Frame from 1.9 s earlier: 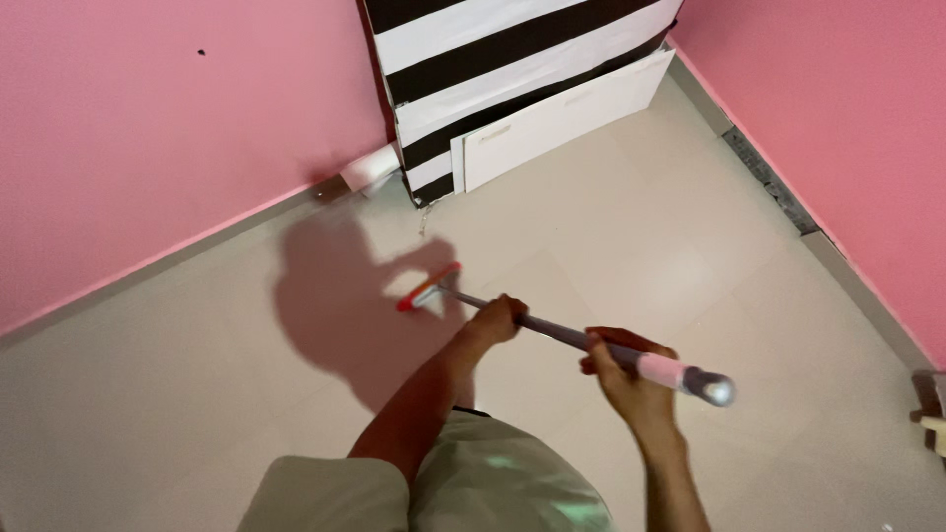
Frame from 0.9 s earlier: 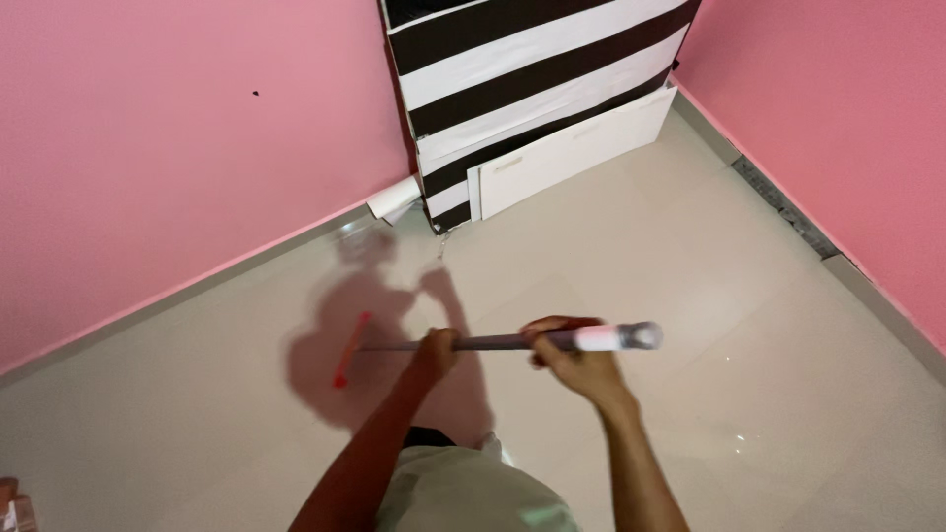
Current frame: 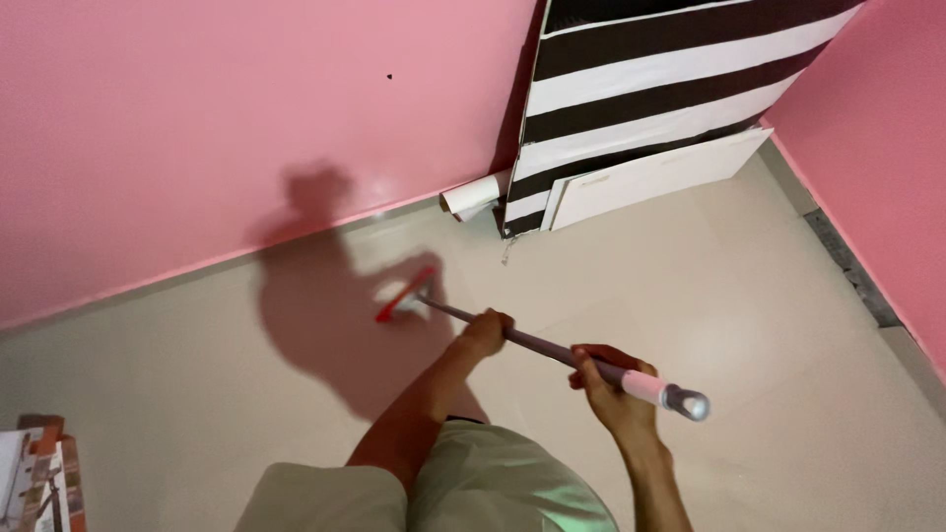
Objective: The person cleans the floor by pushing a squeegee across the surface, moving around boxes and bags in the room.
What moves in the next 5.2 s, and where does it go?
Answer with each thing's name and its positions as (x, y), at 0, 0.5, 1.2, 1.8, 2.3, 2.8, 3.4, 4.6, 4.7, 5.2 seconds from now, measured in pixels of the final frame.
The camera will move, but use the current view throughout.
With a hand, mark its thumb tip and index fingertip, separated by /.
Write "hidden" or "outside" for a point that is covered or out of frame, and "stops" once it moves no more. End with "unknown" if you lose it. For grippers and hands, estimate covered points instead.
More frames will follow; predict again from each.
long-handled floor squeegee with red head: (526, 340) (506, 296) (472, 337) (540, 338) (522, 347) (456, 367) (433, 347) (342, 366) (361, 360) (424, 355)
left hand: (502, 332)/(508, 334) (497, 304)/(500, 286) (461, 343)/(451, 337) (522, 345)/(519, 337) (505, 346)/(504, 344) (441, 372)/(439, 374) (427, 351)/(423, 334) (335, 359)/(348, 351) (359, 353)/(367, 348) (422, 358)/(428, 356)
right hand: (576, 352)/(574, 348) (553, 321)/(551, 315) (529, 347)/(528, 341) (618, 332)/(618, 333) (572, 349)/(577, 351) (516, 354)/(516, 355) (497, 318)/(500, 318) (360, 373)/(370, 367) (365, 365)/(381, 364) (418, 355)/(434, 356)

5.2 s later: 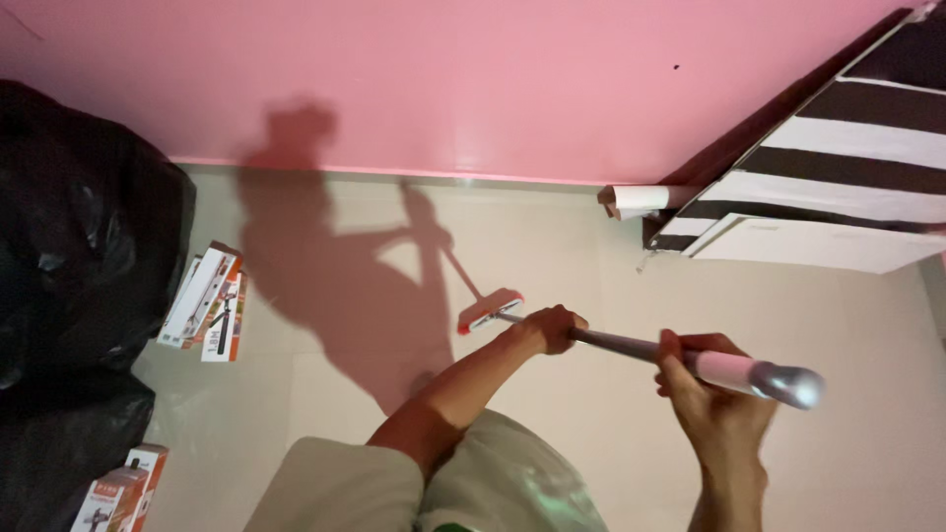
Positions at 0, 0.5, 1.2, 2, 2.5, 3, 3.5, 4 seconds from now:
long-handled floor squeegee with red head: (603, 340) (511, 329) (484, 296) (491, 272) (462, 266) (495, 270) (500, 266) (469, 289)
left hand: (567, 339)/(573, 340) (482, 321)/(488, 320) (463, 287)/(472, 287) (490, 278)/(482, 265) (446, 264)/(447, 261) (490, 273)/(482, 267) (498, 268)/(485, 260) (454, 284)/(451, 285)
right hand: (660, 340)/(668, 348) (601, 334)/(602, 333) (556, 305)/(560, 303) (548, 287)/(554, 284) (539, 290)/(540, 285) (555, 287)/(561, 287) (553, 284)/(557, 287) (555, 299)/(554, 297)

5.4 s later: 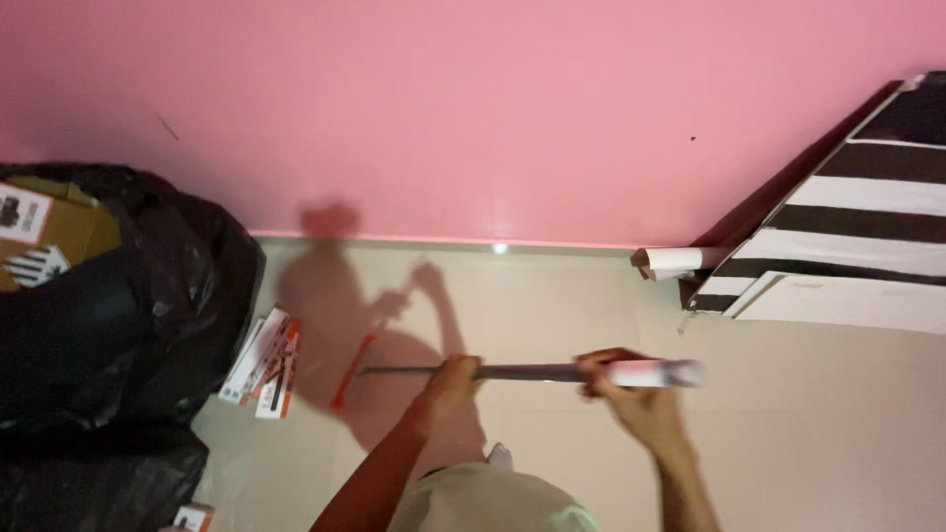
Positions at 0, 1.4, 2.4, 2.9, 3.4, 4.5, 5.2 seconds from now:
long-handled floor squeegee with red head: (504, 372) (582, 367) (473, 378) (533, 365) (652, 373) (580, 443) (524, 454)
left hand: (482, 381)/(480, 377) (563, 370)/(558, 369) (453, 377)/(449, 375) (499, 368)/(503, 364) (607, 369)/(610, 367) (532, 437)/(529, 432) (493, 453)/(496, 448)
right hand: (588, 365)/(583, 365) (660, 393)/(662, 394) (533, 388)/(531, 377) (609, 372)/(609, 365) (737, 384)/(740, 383) (688, 465)/(699, 465) (610, 467)/(617, 461)

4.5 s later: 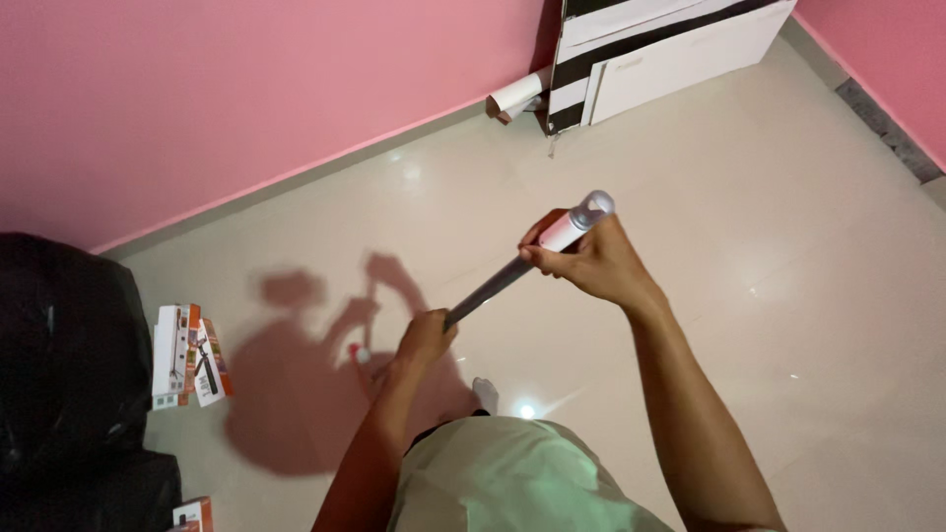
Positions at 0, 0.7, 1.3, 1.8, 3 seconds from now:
long-handled floor squeegee with red head: (473, 300) (428, 335) (413, 331) (402, 333) (378, 399)
left hand: (453, 325)/(450, 324) (423, 356)/(424, 351) (411, 353)/(414, 343) (411, 338)/(403, 340) (384, 395)/(381, 407)
right hand: (523, 253)/(534, 250) (462, 291)/(468, 283) (442, 281)/(449, 274) (431, 298)/(435, 293) (378, 384)/(381, 382)

